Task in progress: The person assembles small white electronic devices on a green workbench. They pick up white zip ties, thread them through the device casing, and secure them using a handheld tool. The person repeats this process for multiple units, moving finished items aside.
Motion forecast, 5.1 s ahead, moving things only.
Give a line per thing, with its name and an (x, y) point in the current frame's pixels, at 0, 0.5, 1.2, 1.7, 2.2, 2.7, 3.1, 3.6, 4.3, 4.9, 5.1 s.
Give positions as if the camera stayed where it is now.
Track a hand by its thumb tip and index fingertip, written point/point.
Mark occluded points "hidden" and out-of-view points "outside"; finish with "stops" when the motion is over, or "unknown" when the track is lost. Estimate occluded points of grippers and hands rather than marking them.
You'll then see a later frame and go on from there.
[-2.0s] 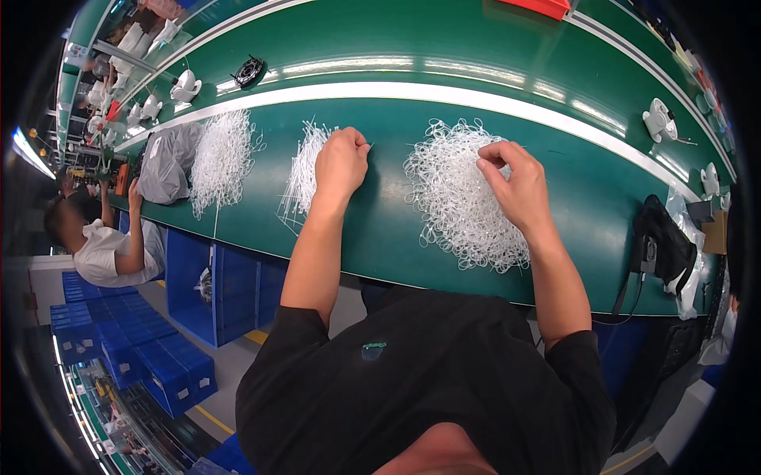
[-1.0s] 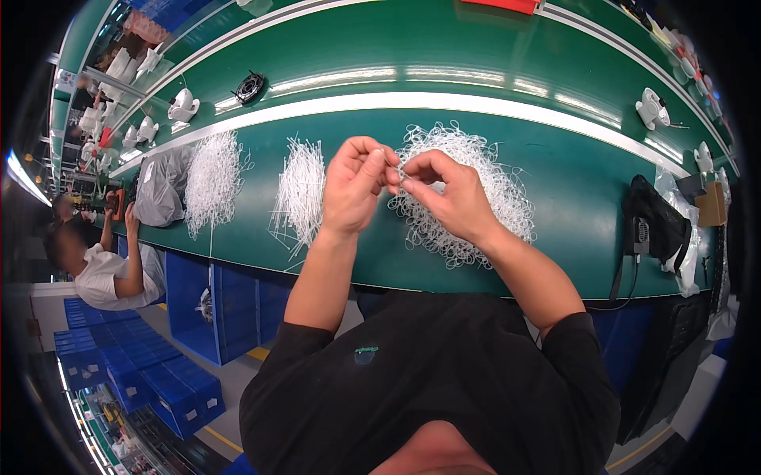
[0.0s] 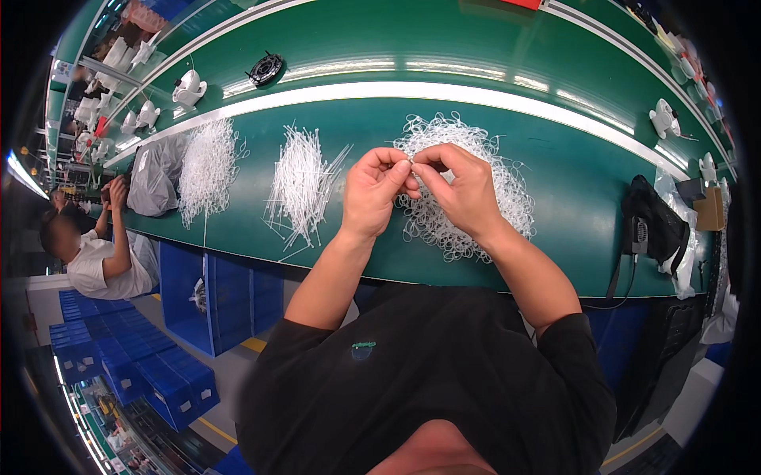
white zip tie: hidden hidden hidden hidden (401, 176) (416, 178) (416, 180) (420, 180) hidden hidden hidden
white zip tie: hidden hidden hidden hidden hidden hidden hidden hidden hidden (360, 159) (402, 177)
left hand: (404, 163)/(405, 158) (405, 168)/(407, 164) (366, 170)/(360, 168) (340, 172)/(333, 170) (392, 164)/(390, 156) (410, 174)/(408, 168) (409, 175)/(408, 169) (417, 186)/(417, 180) (335, 169)/(329, 167) (345, 143)/(347, 141) (383, 162)/(386, 157)
right hand: (420, 168)/(421, 160) (416, 167)/(420, 160) (451, 164)/(458, 157) (454, 169)/(461, 164) (411, 196)/(415, 178) (426, 180)/(428, 173) (426, 181)/(426, 175) (427, 180)/(430, 174) (469, 167)/(473, 161) (421, 184)/(427, 168) (411, 192)/(414, 175)

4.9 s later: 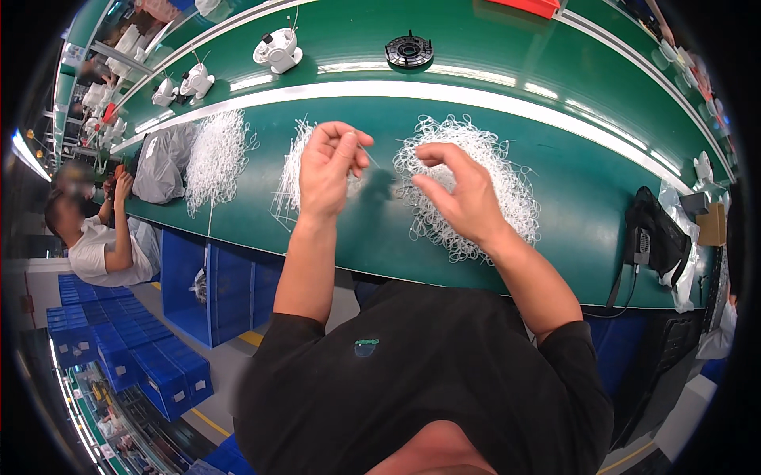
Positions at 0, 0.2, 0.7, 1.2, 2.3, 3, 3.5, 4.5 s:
white zip tie: (364, 151) (402, 168) (420, 168) (418, 167) hidden hidden hidden hidden
white zip tie: hidden hidden hidden hidden hidden (404, 143) (437, 149) (437, 160)
left hand: (351, 134)/(352, 134) (386, 152)/(388, 149) (410, 165)/(411, 159) (408, 163)/(407, 157) (332, 127)/(326, 128) (390, 132)/(392, 128) (426, 151)/(422, 145) (432, 165)/(433, 161)
right hand: (421, 175)/(426, 160) (411, 183)/(414, 167) (431, 170)/(430, 162) (430, 173)/(427, 166) (477, 167)/(482, 165) (429, 167)/(435, 150) (450, 158)/(456, 144) (441, 164)/(446, 159)

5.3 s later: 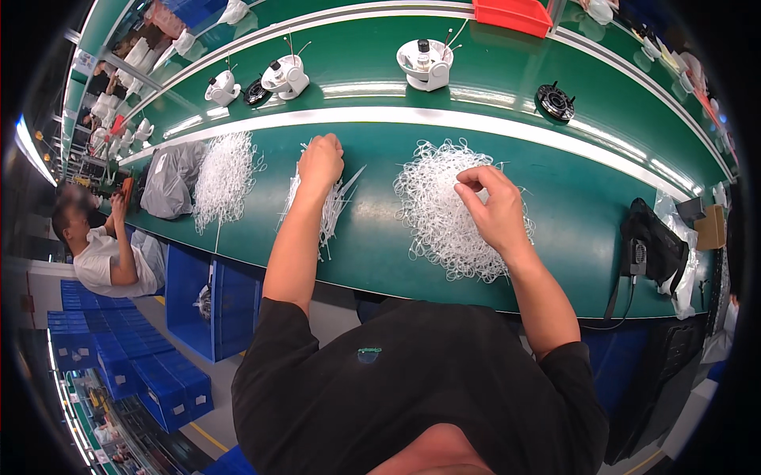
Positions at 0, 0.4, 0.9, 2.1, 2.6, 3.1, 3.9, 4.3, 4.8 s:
white zip tie: hidden (378, 157) (440, 185) (435, 187) hidden hidden hidden hidden hidden
left hand: (339, 151)/(334, 150) (366, 138)/(367, 141) (430, 185)/(431, 180) (431, 188)/(431, 183) (337, 147)/(329, 144) (334, 128)/(331, 129) (427, 181)/(427, 174) (433, 179)/(432, 173) (435, 182)/(434, 175)
right hand: (460, 186)/(465, 181) (439, 188)/(447, 169) (449, 181)/(450, 173) (442, 189)/(443, 184) (457, 193)/(461, 186) (452, 193)/(456, 187) (449, 180)/(455, 167) (450, 187)/(451, 181) (452, 188)/(453, 183)

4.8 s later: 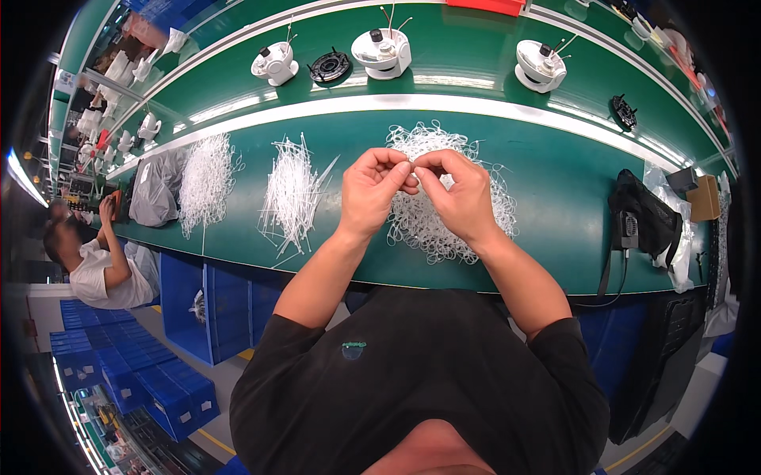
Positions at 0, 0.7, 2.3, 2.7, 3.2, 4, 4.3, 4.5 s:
white round electronic device: (540, 65) (540, 65) (575, 140) (549, 160) (564, 177) (567, 172) (572, 173) (575, 170)
white zip tie: (413, 166) (421, 170) (496, 130) (530, 129) (543, 147) (556, 128) (556, 141) (555, 147)
left hand: (405, 165)/(405, 159) (417, 173)/(418, 168) (495, 133)/(490, 136) (529, 131)/(523, 130) (540, 147)/(535, 144) (555, 133)/(551, 128) (551, 143)/(547, 140) (548, 148)/(545, 146)
right hand: (422, 170)/(422, 165) (427, 170)/(434, 165) (569, 164)/(566, 153) (592, 163)/(593, 158) (567, 132)/(558, 135) (563, 131)/(555, 131) (567, 130)/(560, 133) (575, 129)/(566, 132)

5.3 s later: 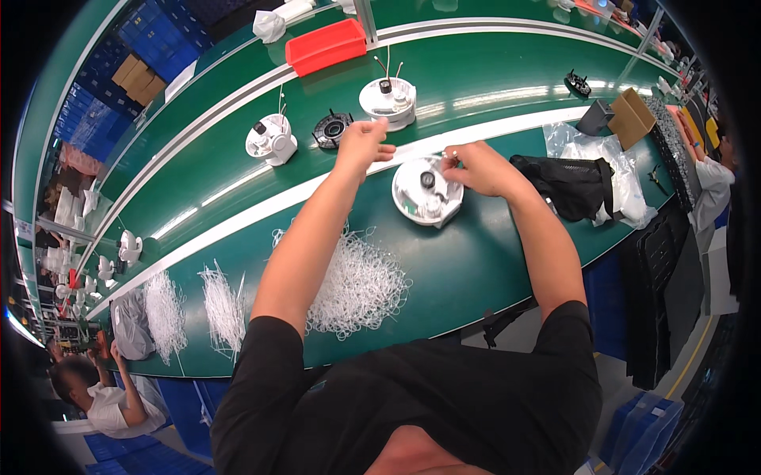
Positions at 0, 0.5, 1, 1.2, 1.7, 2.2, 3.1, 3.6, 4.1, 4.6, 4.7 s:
white round electronic device: (427, 190) (475, 88) (591, 89) stops
white round electronic device: (389, 102) (403, 98) (438, 191) (436, 203) (431, 206) (422, 207) (419, 210) (421, 207) (421, 212) (409, 195) (395, 168)
white zip tie: hidden hidden hidden hidden hidden (377, 163) (406, 165) (412, 185) (411, 181) hidden hidden
left hand: (388, 122)/(381, 131) (394, 113)/(396, 112) (414, 193)/(419, 195) (406, 195)/(407, 201) (370, 227)/(369, 219) (370, 162)/(369, 157) (404, 172)/(402, 169) (406, 189)/(402, 184) (403, 187)/(396, 185) (375, 178)/(378, 185) (360, 160)/(366, 168)
right hand: (449, 173)/(450, 169) (499, 84)/(507, 86) (454, 148)/(447, 146) (450, 158)/(443, 160) (444, 160)/(436, 159) (414, 166)/(409, 169) (412, 167)/(404, 163) (432, 150)/(426, 158) (425, 189)/(424, 181) (447, 148)/(446, 147) (447, 153)/(446, 152)

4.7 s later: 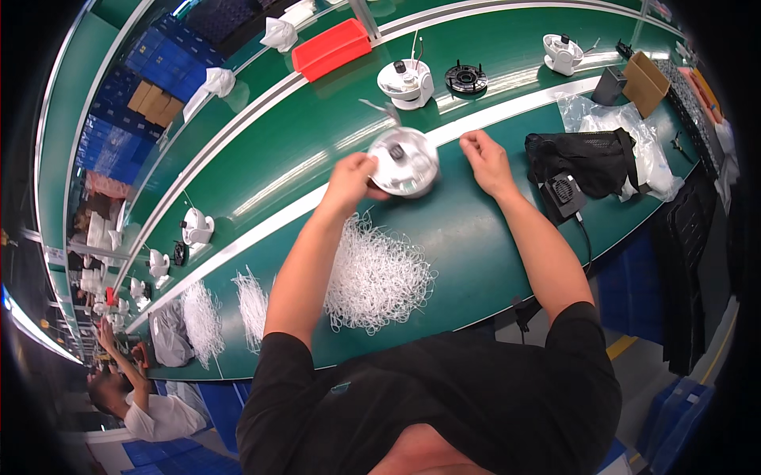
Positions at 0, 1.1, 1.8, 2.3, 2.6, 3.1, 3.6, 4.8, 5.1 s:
white round electronic device: (402, 163) (377, 96) stops
white round electronic device: (405, 83) (455, 105) (422, 215) (414, 214) (415, 212) (424, 209) (428, 206) stops
white zip tie: hidden hidden hidden hidden hidden (386, 175) (398, 142) (417, 147) (427, 154)
left hand: (375, 157)/(382, 164) (425, 126)/(434, 122) (377, 186)/(370, 190) (365, 212)/(362, 204) (363, 203)/(365, 194) (381, 174)/(381, 174) (380, 146)/(395, 144) (413, 147)/(418, 140) (421, 157)/(421, 153)
right hand: (460, 140)/(461, 139) (477, 120)/(477, 111) (450, 158)/(441, 165) (449, 166)/(438, 156) (442, 164)/(433, 156) (434, 160)/(431, 157) (431, 158)/(427, 155) (434, 160)/(435, 161) (434, 160)/(433, 159)

